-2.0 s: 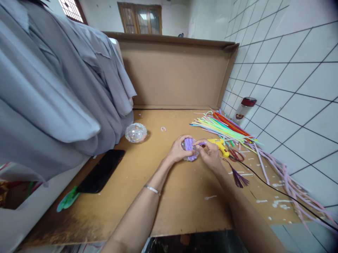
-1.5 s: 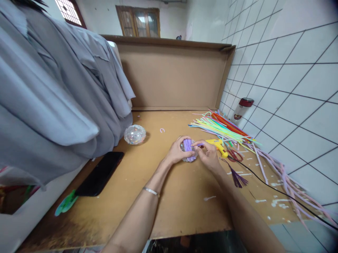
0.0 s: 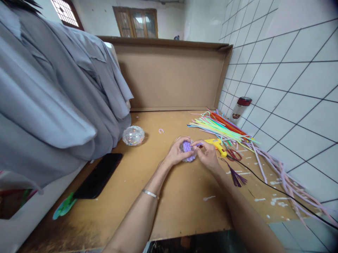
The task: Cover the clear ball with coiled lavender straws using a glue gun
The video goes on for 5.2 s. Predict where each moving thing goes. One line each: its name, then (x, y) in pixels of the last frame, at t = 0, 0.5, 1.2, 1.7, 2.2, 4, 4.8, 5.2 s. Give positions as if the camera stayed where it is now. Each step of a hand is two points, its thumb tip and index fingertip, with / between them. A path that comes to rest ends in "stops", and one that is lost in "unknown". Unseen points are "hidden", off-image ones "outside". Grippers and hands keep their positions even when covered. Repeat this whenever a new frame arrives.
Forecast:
clear ball wrapped with lavender straws: (188, 150) (188, 150) (188, 151) (188, 151) (186, 148) (183, 146) (182, 145) (184, 147)
left hand: (194, 153)/(191, 143) (194, 152)/(190, 141) (194, 153)/(190, 143) (195, 155)/(191, 145) (192, 155)/(185, 140) (178, 141)/(176, 139) (179, 141)/(175, 138) (181, 144)/(178, 139)

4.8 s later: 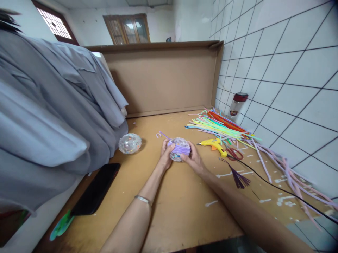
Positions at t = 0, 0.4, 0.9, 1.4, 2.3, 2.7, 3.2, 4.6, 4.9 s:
clear ball wrapped with lavender straws: (180, 149) (181, 151) (182, 153) (182, 153) (184, 155) stops
left hand: (175, 145)/(172, 142) (178, 148)/(175, 143) (180, 158)/(176, 143) (185, 158)/(178, 143) (188, 161)/(182, 144) (191, 164)/(185, 145) (192, 164)/(186, 146) (193, 166)/(185, 143) (193, 165)/(188, 145)
right hand: (180, 156)/(186, 140) (178, 159)/(186, 142) (181, 160)/(187, 144) (179, 165)/(187, 143) (187, 155)/(186, 143) (190, 151)/(186, 145) (188, 154)/(185, 144) (189, 152)/(186, 148) (189, 152)/(187, 148)

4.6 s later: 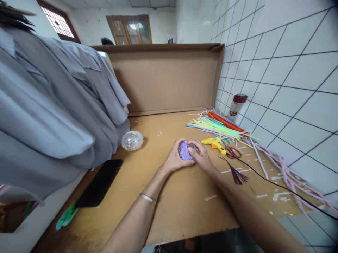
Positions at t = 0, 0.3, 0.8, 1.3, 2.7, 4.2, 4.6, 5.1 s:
yellow glue gun: (214, 143) (214, 143) (214, 143) (214, 143) (212, 141) (204, 137) stops
left hand: (194, 162)/(186, 141) (194, 161)/(188, 143) (194, 164)/(193, 144) (195, 164)/(193, 144) (191, 157)/(185, 141) stops
right hand: (190, 149)/(187, 145) (190, 149)/(188, 145) (190, 149)/(189, 144) (193, 145)/(192, 148) (207, 140)/(214, 138) (204, 142)/(210, 135) stops

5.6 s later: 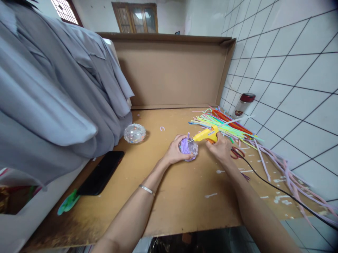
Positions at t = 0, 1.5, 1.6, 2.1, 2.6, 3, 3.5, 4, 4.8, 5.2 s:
right hand: (209, 140)/(212, 136) (210, 140)/(211, 138) (210, 140)/(211, 138) (210, 140)/(211, 137) (210, 140)/(211, 138) (210, 139)/(211, 137) (210, 140)/(211, 138) (209, 140)/(210, 137) (209, 139)/(212, 137) (211, 141)/(219, 139)

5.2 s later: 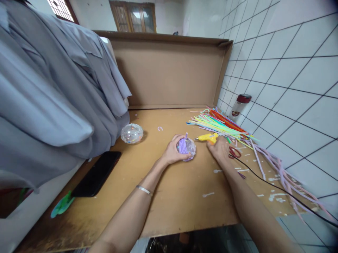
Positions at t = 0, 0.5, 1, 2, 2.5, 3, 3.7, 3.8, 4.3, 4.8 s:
yellow glue gun: (209, 138) (215, 144) stops
right hand: (209, 141)/(216, 139) (200, 138)/(200, 132) (190, 140)/(188, 139) (191, 142)/(188, 143) (190, 144)/(187, 145) (189, 146)/(186, 148) stops

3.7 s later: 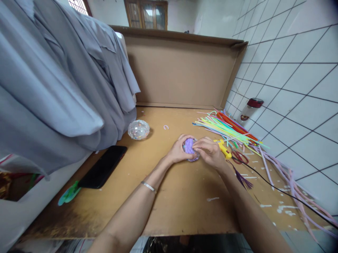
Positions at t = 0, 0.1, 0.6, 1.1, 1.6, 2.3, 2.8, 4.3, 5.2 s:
right hand: (196, 149)/(192, 150) (196, 149)/(192, 150) (196, 149)/(192, 150) (196, 148)/(192, 150) (197, 148)/(193, 149) (198, 147)/(193, 148) (197, 147)/(193, 148) (197, 147)/(193, 147) (196, 146)/(195, 137)

